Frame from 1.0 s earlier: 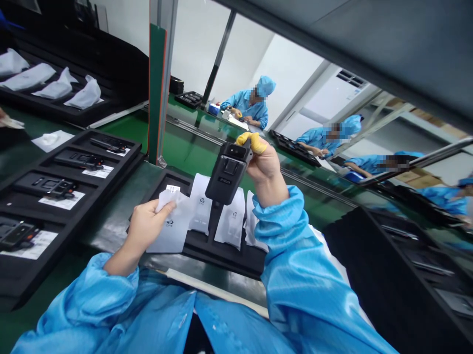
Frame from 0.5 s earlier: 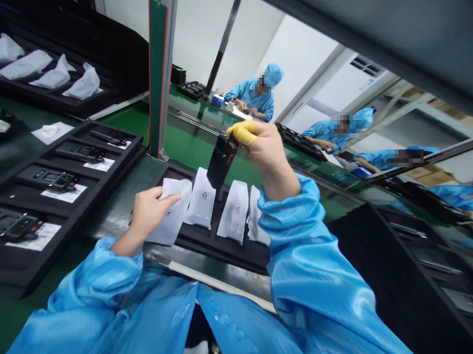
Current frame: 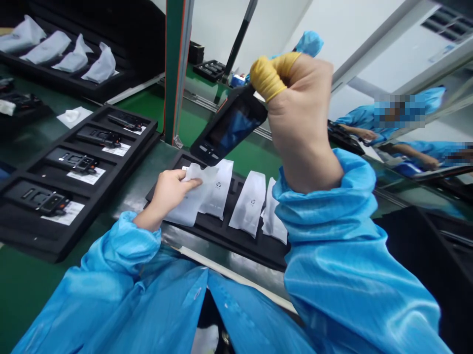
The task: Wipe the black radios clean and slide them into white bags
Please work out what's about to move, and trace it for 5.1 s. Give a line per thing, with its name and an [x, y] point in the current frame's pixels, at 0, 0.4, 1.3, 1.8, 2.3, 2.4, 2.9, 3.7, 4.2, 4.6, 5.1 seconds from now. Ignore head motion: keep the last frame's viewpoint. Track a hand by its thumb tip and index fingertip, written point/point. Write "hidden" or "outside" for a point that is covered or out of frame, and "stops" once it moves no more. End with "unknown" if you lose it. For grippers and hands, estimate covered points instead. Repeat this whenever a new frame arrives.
black radio: [231, 126] [230, 134] [230, 150] [224, 160] [217, 165] [218, 165] [216, 163] [206, 170] [214, 160] [215, 165] [210, 171]
white bag: [190, 197] [195, 200] [196, 205] [196, 203] [194, 207] [192, 206] [196, 204] [188, 201] [187, 201] [196, 198] [193, 196]
left hand: [199, 180]/[191, 186] [205, 181]/[195, 189] [198, 172]/[198, 184] [209, 178]/[211, 170] [209, 182]/[214, 172] [209, 182]/[213, 161] [207, 172]/[206, 182] [199, 160]/[202, 169] [204, 178]/[200, 180] [207, 166]/[207, 173] [209, 159]/[207, 161]
right hand: [246, 68]/[255, 90] [247, 73]/[254, 94] [238, 103]/[247, 123] [220, 110]/[233, 132] [217, 122]/[226, 133] [216, 125]/[226, 136] [216, 126]/[224, 138] [204, 134]/[215, 147] [223, 121]/[229, 137] [218, 126]/[226, 142] [208, 142]/[218, 155]

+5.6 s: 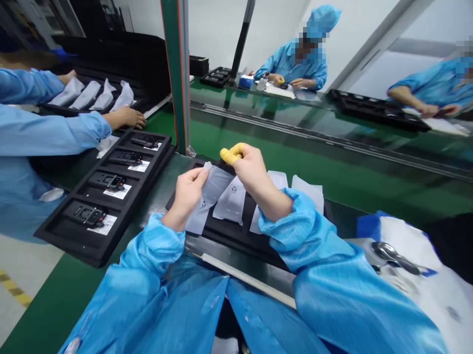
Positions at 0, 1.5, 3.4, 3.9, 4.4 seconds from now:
white bag: [207, 197] [198, 178] [199, 186] [189, 196] [186, 205]
black foam tray of bagged radios: [248, 218] [248, 218] [249, 213] [253, 223] [249, 229]
left hand: [211, 168]/[212, 175] [191, 138]/[195, 148] unknown
right hand: [211, 150]/[228, 159] [194, 192]/[201, 184] [325, 243]/[317, 244] unknown

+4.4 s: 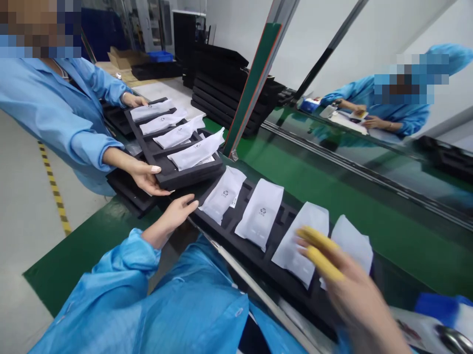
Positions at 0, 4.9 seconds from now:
black foam tray of bagged radios: [281, 236] [375, 197]
black foam tray of bagged radios: [174, 141] [418, 179]
left hand: [203, 202]/[199, 196] [336, 135]/[330, 143]
right hand: [305, 246]/[303, 232] outside

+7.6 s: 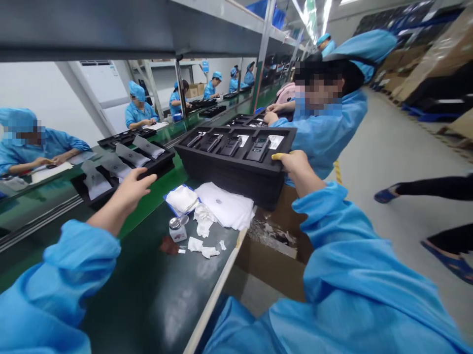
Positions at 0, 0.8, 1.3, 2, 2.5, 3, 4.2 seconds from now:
black foam tray of bagged radios: [126, 187] [139, 193] stops
black foam tray of bagged radios: [123, 169] [133, 175] stops
black foam tray with barcode labels: [236, 146] [231, 163] [117, 302] outside outside stops
black radio: [258, 149] [244, 170] [165, 277] [158, 310] [161, 312] [144, 335] [159, 299]
black radio: [231, 146] [218, 158] [81, 332] outside outside outside outside
black radio: [211, 143] [202, 151] outside outside outside stops
black radio: [194, 140] [184, 146] outside outside outside stops
left hand: [156, 175]/[149, 168] [203, 167]/[203, 173] outside outside outside outside/[81, 353] outside
right hand: [269, 158]/[271, 153] [276, 193]/[283, 177] [196, 288]/[186, 257] [164, 295]/[163, 276] [172, 321]/[176, 293] outside/[143, 328] [154, 325]/[156, 291]

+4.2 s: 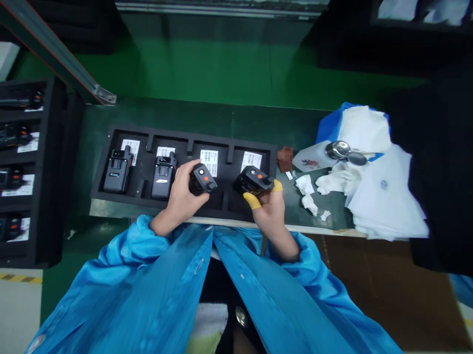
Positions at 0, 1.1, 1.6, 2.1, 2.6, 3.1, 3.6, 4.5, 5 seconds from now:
black radio: [253, 181] [256, 188] [255, 173] [249, 155] [254, 151] stops
black radio: [202, 180] [201, 176] [209, 161] [209, 146] stops
black radio: [163, 176] [163, 176] [163, 176] [163, 176] [163, 176] [163, 176] [150, 174] [161, 179] [168, 183]
black radio: [117, 171] [117, 171] [117, 171] [117, 171] [117, 171] [121, 171] [115, 166] [103, 181] [130, 191]
left hand: [206, 191]/[199, 163] [204, 198]/[202, 149] [218, 176]/[206, 138] [212, 148]/[207, 136] [148, 161]/[139, 143] [138, 184]/[118, 159] [125, 176]/[109, 157] [131, 189]/[124, 172] [151, 193]/[130, 175]
right hand: [243, 192]/[253, 173] [257, 181]/[250, 176] [257, 169]/[260, 156] [252, 155]/[267, 137] [265, 176]/[270, 156] [174, 189]/[182, 175] [150, 199]/[155, 176] unknown

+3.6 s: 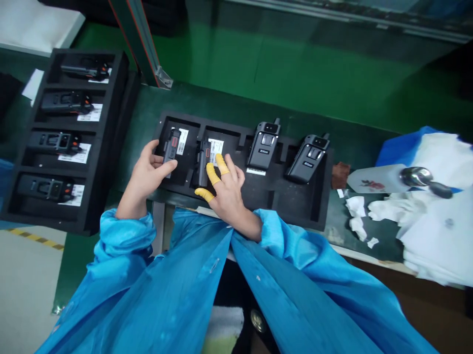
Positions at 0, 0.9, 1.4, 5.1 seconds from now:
black radio: [202, 164] [218, 172] [229, 177] [288, 144]
black radio: [171, 149] [169, 163] [194, 179] [265, 138]
left hand: [177, 161]/[160, 139] [192, 176]/[179, 157] [203, 184]/[192, 161] unknown

